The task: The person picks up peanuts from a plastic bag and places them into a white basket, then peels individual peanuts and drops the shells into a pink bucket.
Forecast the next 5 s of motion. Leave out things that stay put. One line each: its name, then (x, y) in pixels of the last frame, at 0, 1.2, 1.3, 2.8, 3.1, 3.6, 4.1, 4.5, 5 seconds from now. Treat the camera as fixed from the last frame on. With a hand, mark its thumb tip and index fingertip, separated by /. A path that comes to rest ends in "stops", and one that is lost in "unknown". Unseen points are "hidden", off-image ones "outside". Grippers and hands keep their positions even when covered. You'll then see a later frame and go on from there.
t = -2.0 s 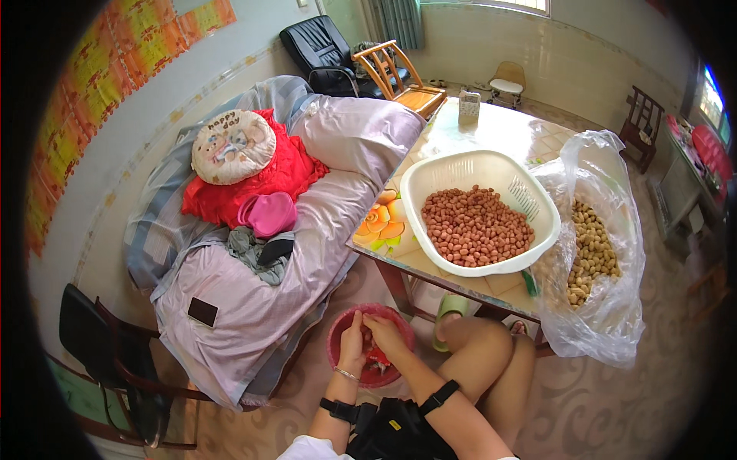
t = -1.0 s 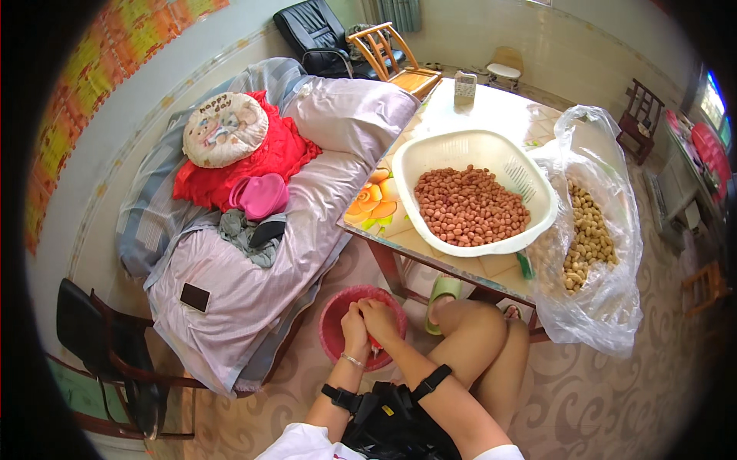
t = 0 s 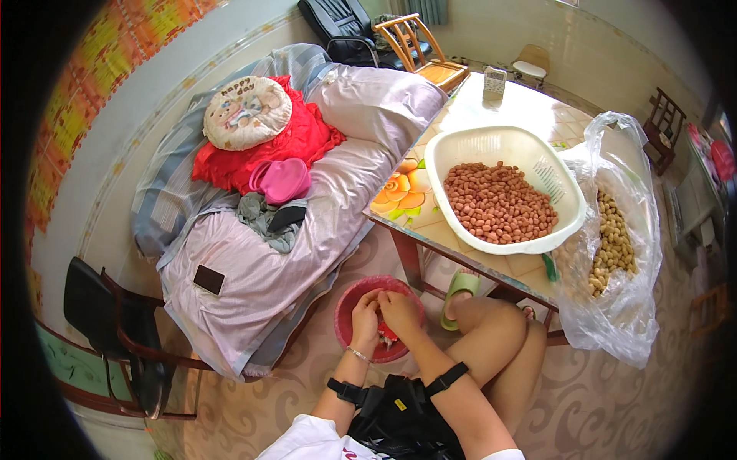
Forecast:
left hand: (375, 300)/(383, 291) (374, 309)/(386, 296) (373, 308)/(385, 295) (376, 303)/(384, 299) (381, 304)/(389, 297) (376, 305)/(385, 297) (369, 307)/(376, 300) (364, 304)/(369, 299) (363, 296)/(369, 290)

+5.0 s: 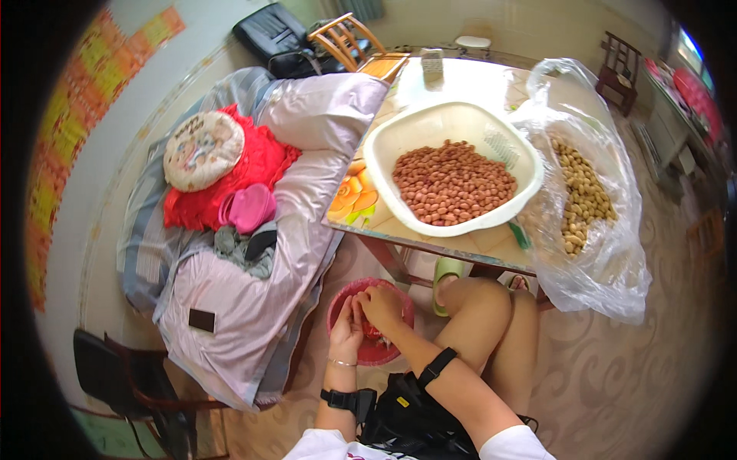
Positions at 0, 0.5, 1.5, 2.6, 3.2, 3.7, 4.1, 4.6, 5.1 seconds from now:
peanut in shell: hidden hidden hidden hidden hidden (468, 273) (353, 314) hidden hidden
left hand: (346, 304)/(351, 296) (309, 244)/(312, 231) (338, 157)/(337, 129) (539, 222)/(537, 216) (550, 219)/(546, 217) (457, 279)/(457, 270) (349, 317)/(345, 314) (320, 305)/(325, 305) (339, 390)/(343, 394)
right hand: (361, 293)/(367, 297) (357, 292)/(360, 298) (348, 295)/(353, 300) (356, 309)/(360, 313) (354, 309)/(358, 315) (350, 298)/(350, 306) (352, 291)/(349, 306) (371, 287)/(371, 290) (372, 304)/(372, 307)

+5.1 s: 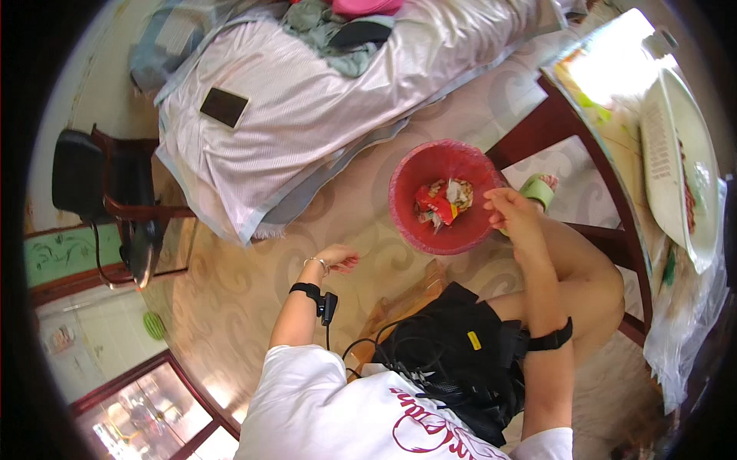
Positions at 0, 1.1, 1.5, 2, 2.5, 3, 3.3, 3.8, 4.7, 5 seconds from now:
peanut in shell: hidden hidden hidden hidden hidden hidden hidden (353, 233) (511, 209) (493, 212)
left hand: (358, 253)/(358, 259) (361, 356)/(365, 359) (380, 359)/(384, 361) (390, 356)/(399, 359) (392, 349)/(399, 352) (393, 323)/(398, 324) (381, 314)/(381, 316) (354, 234)/(355, 232) (509, 208)/(507, 211) (490, 209)/(489, 210)
right hand: (495, 195)/(488, 196) (464, 181)/(460, 183) (458, 177)/(455, 181) (433, 172)/(433, 174) (437, 163)/(438, 164) (433, 167)/(433, 168) (438, 169)/(437, 169) (460, 200)/(458, 201) (519, 216)/(521, 205) (494, 216)/(491, 216)

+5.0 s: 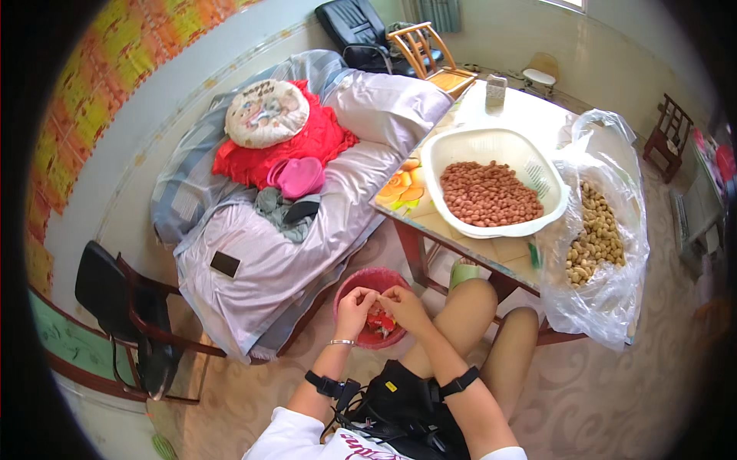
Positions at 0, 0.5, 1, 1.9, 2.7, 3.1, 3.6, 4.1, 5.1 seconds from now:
left hand: (373, 294)/(375, 295) (375, 301)/(378, 299) (366, 278)/(388, 285) (371, 287)/(377, 295) (373, 284)/(384, 292) (373, 286)/(384, 294) (361, 281)/(378, 285) (367, 282)/(377, 282) (369, 285)/(378, 283)
right hand: (380, 297)/(383, 300) (381, 305)/(375, 312) (380, 290)/(377, 300) (372, 301)/(365, 306) (376, 296)/(370, 299) (379, 296)/(371, 298) (368, 291)/(364, 298) (375, 285)/(369, 294) (377, 285)/(372, 294)

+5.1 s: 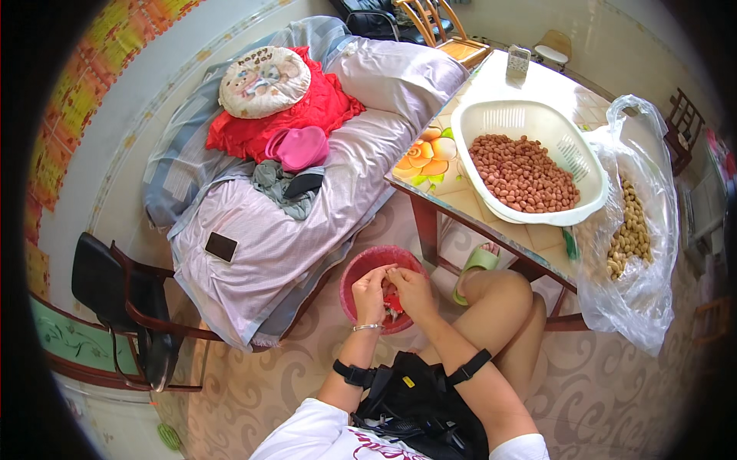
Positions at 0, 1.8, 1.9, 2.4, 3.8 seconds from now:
peanut in shell: (390, 270) (372, 279) (372, 281) hidden hidden
left hand: (383, 270)/(394, 268) (367, 274)/(369, 258) (363, 272)/(363, 257) (432, 249)/(433, 234) (484, 279)/(487, 277)
right hand: (393, 270)/(386, 279) (388, 277)/(393, 271) (389, 278)/(397, 271) (385, 290)/(384, 286) (381, 269)/(377, 261)

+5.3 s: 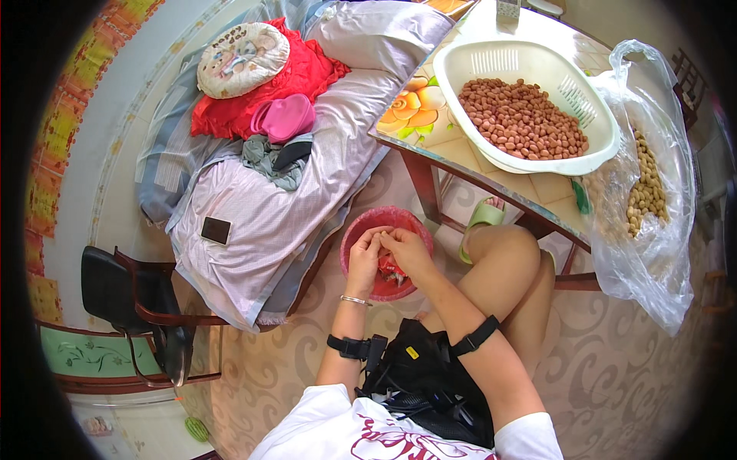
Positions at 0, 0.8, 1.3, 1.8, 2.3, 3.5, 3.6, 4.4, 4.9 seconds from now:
peanut in shell: (381, 233) (378, 230) (378, 230) (383, 229) hidden (382, 220) (382, 219) (372, 222) (365, 223)
left hand: (379, 233)/(390, 229) (373, 226)/(388, 225) (372, 227)/(385, 225) (390, 232)/(400, 225) (353, 223)/(363, 220) (381, 226)/(382, 221) (379, 225)/(382, 220) (375, 222)/(382, 219) (363, 222)/(373, 217)
right hand: (381, 234)/(381, 244) (380, 235)/(376, 234) (380, 233)/(374, 235) (385, 232)/(379, 234) (355, 218)/(351, 223) (390, 206)/(387, 210) (389, 206)/(386, 210) (377, 221)/(376, 226) (369, 222)/(369, 229)

